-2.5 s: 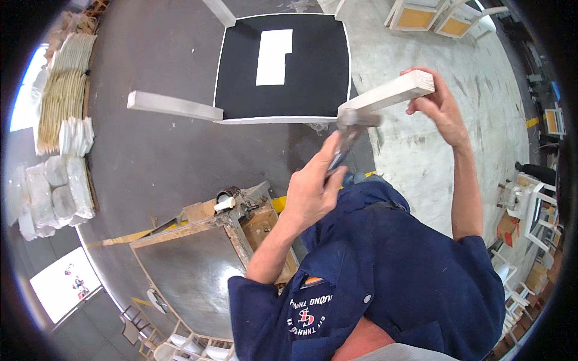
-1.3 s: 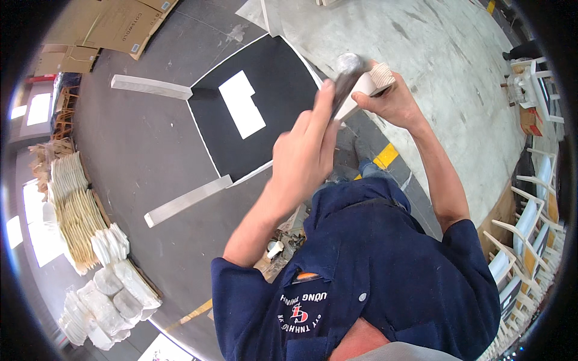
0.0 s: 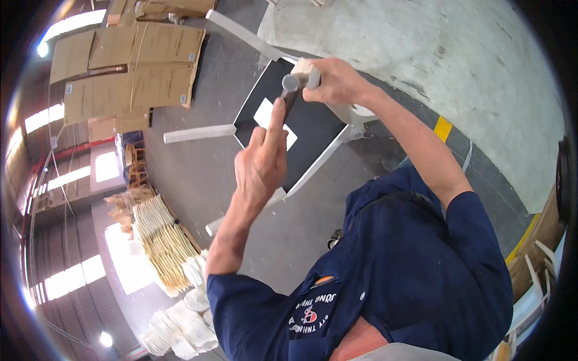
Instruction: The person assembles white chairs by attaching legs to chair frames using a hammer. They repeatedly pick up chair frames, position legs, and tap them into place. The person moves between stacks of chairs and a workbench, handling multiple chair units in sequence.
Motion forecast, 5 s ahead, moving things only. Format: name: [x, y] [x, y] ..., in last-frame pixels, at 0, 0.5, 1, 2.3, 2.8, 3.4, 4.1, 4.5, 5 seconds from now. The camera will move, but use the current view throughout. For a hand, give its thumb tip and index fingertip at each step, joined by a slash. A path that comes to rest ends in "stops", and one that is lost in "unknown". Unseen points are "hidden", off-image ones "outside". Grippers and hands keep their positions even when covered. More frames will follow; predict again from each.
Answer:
metal hammer: [286, 102] [265, 90] [283, 38] [245, 20] [270, 80] [267, 72] [232, 116] [273, 111] [245, 85]
white chair with cane back: [294, 126] [296, 124] [302, 105] [295, 82] [281, 95] [273, 106] [269, 110] [259, 119] [281, 108]
left hand: [276, 144]/[273, 107] [263, 127]/[253, 86] [258, 86]/[276, 28] [267, 59]/[255, 15] [263, 93]/[252, 62] [274, 95]/[262, 59] [260, 125]/[227, 100] [290, 136]/[259, 102] [267, 107]/[245, 74]
right hand: [308, 95]/[306, 82] [310, 90]/[312, 80] [308, 98]/[312, 85] [314, 100]/[318, 82] [322, 105]/[323, 86] [323, 97]/[327, 84] [330, 82]/[308, 62] [330, 71]/[306, 56] [323, 80]/[312, 60]

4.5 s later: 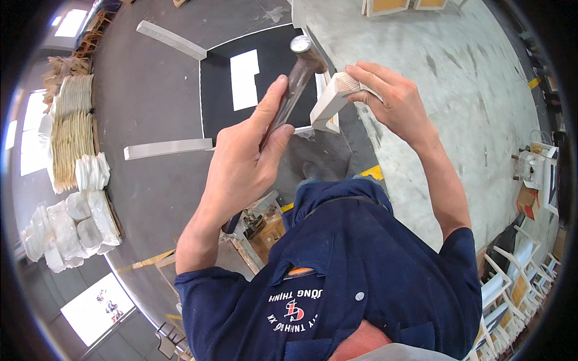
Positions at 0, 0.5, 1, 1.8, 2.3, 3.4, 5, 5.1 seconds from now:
metal hammer: [289, 97] [288, 53] [312, 55] [313, 90] [317, 105] hidden hidden hidden
white chair with cane back: [256, 83] [284, 88] [295, 99] [258, 87] [251, 100] [279, 64] [238, 92] [236, 92]
brush with white wrapped handle: [229, 221] [229, 221] [229, 221] [229, 221] [229, 221] [229, 221] [315, 54] [310, 51]
left hand: [285, 132]/[284, 79] [291, 92]/[296, 43] [306, 83]/[323, 42] [295, 134]/[302, 68] [314, 150]/[308, 109] [286, 239]/[286, 237] [321, 70]/[317, 56] [312, 67]/[308, 53]
right hand: [353, 96]/[349, 70] [340, 97]/[345, 73] [336, 105]/[343, 81] [345, 91]/[353, 75] [340, 86]/[342, 71] outside [314, 106]/[322, 95] [314, 106]/[323, 95]

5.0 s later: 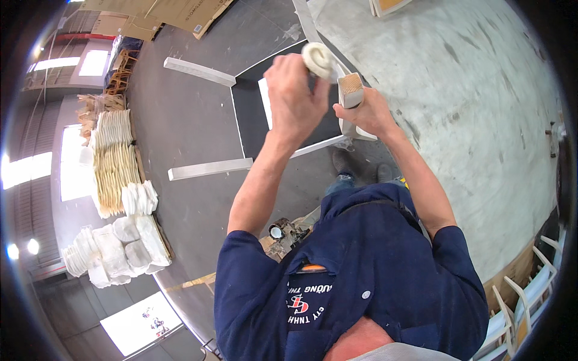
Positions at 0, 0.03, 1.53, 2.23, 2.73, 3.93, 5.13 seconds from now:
white chair with cane back: [266, 106] [265, 106] [278, 106] [277, 98] [275, 96] [288, 95] [294, 109]
brush with white wrapped handle: [318, 60] [313, 59] [157, 186] [158, 59] [148, 60] outside [286, 226]
left hand: [329, 73]/[322, 62] [322, 72]/[313, 61] [168, 178]/[166, 185] [160, 57]/[159, 61] [155, 59]/[153, 63] outside [282, 230]/[282, 230]
right hand: [337, 109]/[344, 97] [337, 109]/[345, 98] [355, 105]/[358, 95] [368, 121]/[367, 103] [365, 123]/[365, 106] [350, 118]/[355, 103] [400, 198]/[397, 184]

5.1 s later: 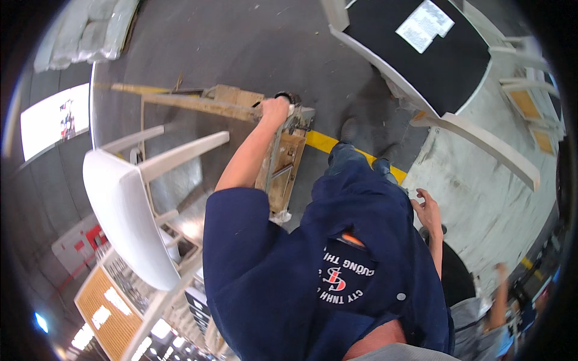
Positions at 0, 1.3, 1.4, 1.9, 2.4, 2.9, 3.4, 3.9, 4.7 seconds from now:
white chair with cane back: [424, 50] [475, 65] [479, 67] [535, 154] hidden hidden hidden hidden hidden
left hand: [280, 109]/[279, 109] [519, 136]/[521, 130] [535, 124]/[534, 118] unknown
right hand: [413, 202]/[418, 190] [465, 182]/[464, 179] [474, 177]/[472, 174] [508, 190]/[509, 179] [522, 277]/[528, 274] [531, 303]/[530, 303] unknown

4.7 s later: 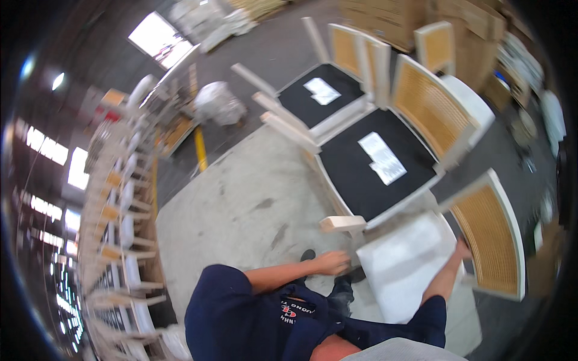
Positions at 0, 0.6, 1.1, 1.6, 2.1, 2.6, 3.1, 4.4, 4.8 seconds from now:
white chair with cane back: [415, 260] [421, 241] hidden hidden hidden hidden hidden hidden hidden
left hand: [346, 268]/[348, 261] [242, 306]/[244, 307] [216, 223]/[218, 222] [191, 225]/[193, 226] [168, 191]/[170, 192] [160, 149]/[161, 151] [138, 118]/[137, 120] [138, 109]/[137, 109] [138, 109]/[136, 110]
right hand: [480, 250]/[479, 236] [368, 268]/[366, 273] [290, 188]/[291, 193] [243, 161]/[247, 163] [181, 142]/[184, 144] [174, 98]/[177, 99] [155, 82]/[157, 79] [155, 86]/[157, 84] [153, 87]/[156, 84]

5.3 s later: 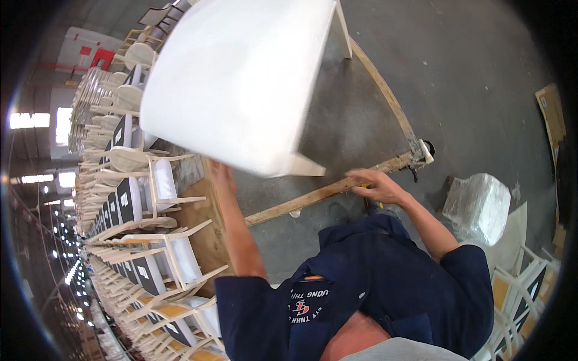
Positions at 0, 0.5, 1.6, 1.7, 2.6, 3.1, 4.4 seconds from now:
white chair with cane back: [239, 81] [198, 94] [114, 133] [109, 138] [93, 165] [125, 156] [254, 60]
left hand: [220, 152]/[208, 149] [241, 156]/[227, 157] [233, 134]/[231, 135] [236, 129]/[232, 132] [242, 115]/[240, 119] [254, 109]/[247, 115] [199, 160]/[188, 158]
right hand: [358, 193]/[355, 175] [398, 187]/[399, 188] [329, 45]/[336, 36] [324, 42]/[330, 35] [317, 33]/[321, 30] [312, 30]/[315, 23] [335, 81]/[354, 57]

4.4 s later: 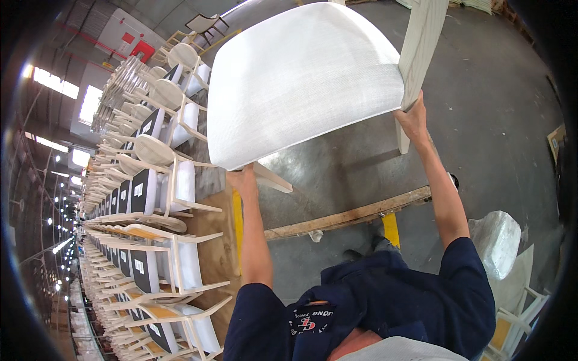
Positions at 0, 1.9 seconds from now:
white chair with cane back: [303, 83] [303, 124]
left hand: [252, 157]/[240, 153] [220, 201]/[226, 190]
right hand: [392, 105]/[408, 87] [542, 101]/[535, 76]

